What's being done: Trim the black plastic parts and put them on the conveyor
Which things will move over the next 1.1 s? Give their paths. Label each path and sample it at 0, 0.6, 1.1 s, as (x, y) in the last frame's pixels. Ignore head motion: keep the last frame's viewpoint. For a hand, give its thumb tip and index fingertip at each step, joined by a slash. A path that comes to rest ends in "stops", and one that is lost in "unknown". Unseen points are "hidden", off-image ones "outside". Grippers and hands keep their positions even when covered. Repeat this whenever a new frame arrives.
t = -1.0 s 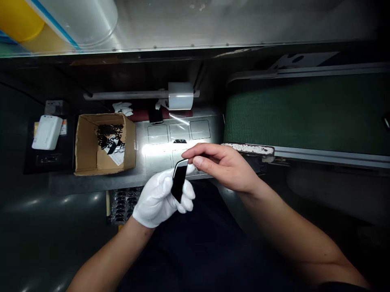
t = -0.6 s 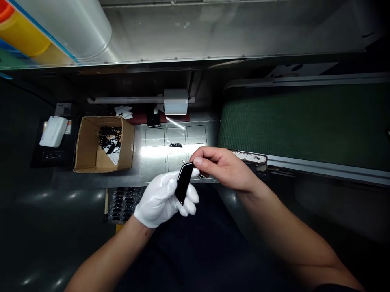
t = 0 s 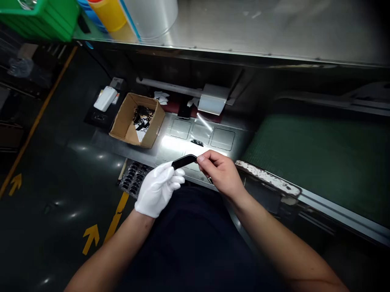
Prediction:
glossy black plastic part: (184, 161) (106, 120) (100, 117)
left hand: (173, 167)/(178, 163) (97, 120)/(101, 121) (93, 113)/(96, 117)
right hand: (197, 157)/(199, 166) (133, 141)/(139, 148) (128, 148)/(134, 154)

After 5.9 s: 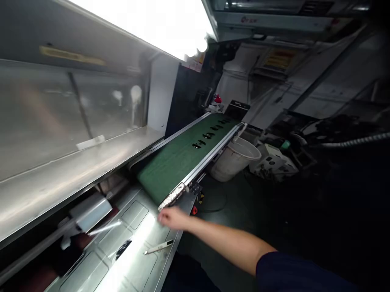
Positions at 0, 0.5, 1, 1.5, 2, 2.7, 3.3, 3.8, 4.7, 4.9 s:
glossy black plastic part: (196, 146) (201, 142) (199, 159) (170, 243) outside hidden hidden hidden hidden hidden
small black plastic sprue: hidden hidden (189, 171) (166, 242) outside outside outside outside hidden outside
right hand: (159, 224)/(160, 221) (197, 140)/(197, 139) (190, 162)/(189, 164) (167, 237)/(169, 233) outside outside outside outside unknown

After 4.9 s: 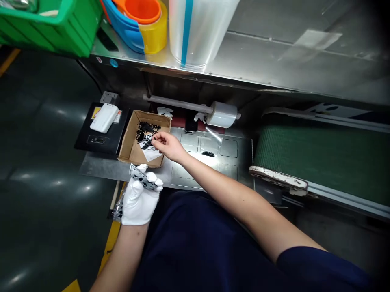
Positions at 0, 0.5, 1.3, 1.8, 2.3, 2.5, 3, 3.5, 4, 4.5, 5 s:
glossy black plastic part: (143, 178) (136, 184) (208, 170) (269, 200) (292, 227) (290, 225) (294, 216) (288, 209) (285, 211) (280, 209) (280, 205)
small black plastic sprue: (152, 140) (150, 148) (147, 161) stops
slim metal utility knife: hidden hidden (223, 176) (289, 195) (287, 207) (286, 208) (288, 206) (283, 200) (289, 210) (285, 202) (323, 191)
left hand: (137, 182)/(143, 168) (119, 198)/(133, 172) (212, 170)/(203, 151) (278, 208)/(256, 163) (297, 237)/(275, 185) (295, 230)/(275, 184) (297, 220)/(283, 180) (289, 213)/(280, 174) (286, 213)/(273, 178) (280, 209)/(271, 175) (287, 209)/(265, 167)
right hand: (150, 141)/(152, 141) (165, 147)/(162, 135) (221, 177)/(223, 174) (293, 201)/(276, 191) (297, 219)/(272, 209) (299, 220)/(274, 211) (301, 219)/(275, 205) (294, 209)/(271, 197) (298, 220)/(273, 208) (298, 212)/(272, 197) (332, 201)/(303, 182)

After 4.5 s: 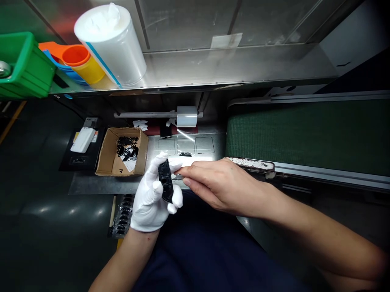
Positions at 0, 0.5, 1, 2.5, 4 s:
glossy black plastic part: (166, 181) (166, 178) (171, 176) (179, 168) (172, 164)
slim metal utility knife: (183, 177) (194, 161) (185, 162) hidden (202, 164)
left hand: (159, 180)/(164, 156) (161, 179)/(162, 151) (171, 180)/(177, 158) (182, 170)/(182, 156) (176, 168)/(169, 155)
right hand: (188, 183)/(176, 175) (198, 167)/(179, 156) (187, 162)/(179, 156) unknown

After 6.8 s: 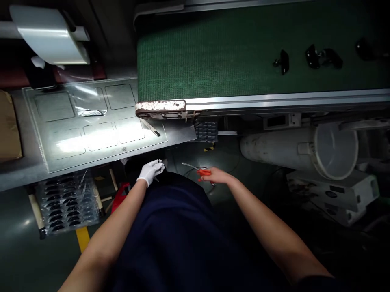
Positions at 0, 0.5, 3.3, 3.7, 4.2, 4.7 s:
glossy black plastic part: (160, 166) (128, 178) hidden outside outside outside
orange air blow gun: (205, 172) hidden outside outside hidden hidden
left hand: (160, 162)/(161, 161) (134, 180)/(129, 170) unknown

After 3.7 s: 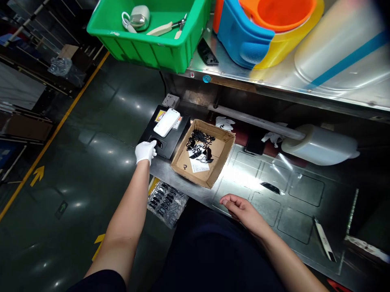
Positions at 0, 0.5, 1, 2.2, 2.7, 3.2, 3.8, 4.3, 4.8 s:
left hand: (155, 141)/(155, 145) (150, 143)/(153, 135) (153, 144)/(158, 137) (153, 142)/(157, 139) (153, 142)/(157, 139) (153, 143)/(158, 139) (153, 143)/(155, 141) (151, 147)/(151, 147) (158, 148)/(157, 144)
right hand: (221, 198)/(220, 205) (188, 164)/(190, 168) (162, 149)/(167, 145) (165, 147)/(166, 144) (165, 147)/(164, 143) (165, 146)/(164, 143) (198, 153)/(199, 152) (239, 188)/(237, 184) (272, 229)/(268, 218)

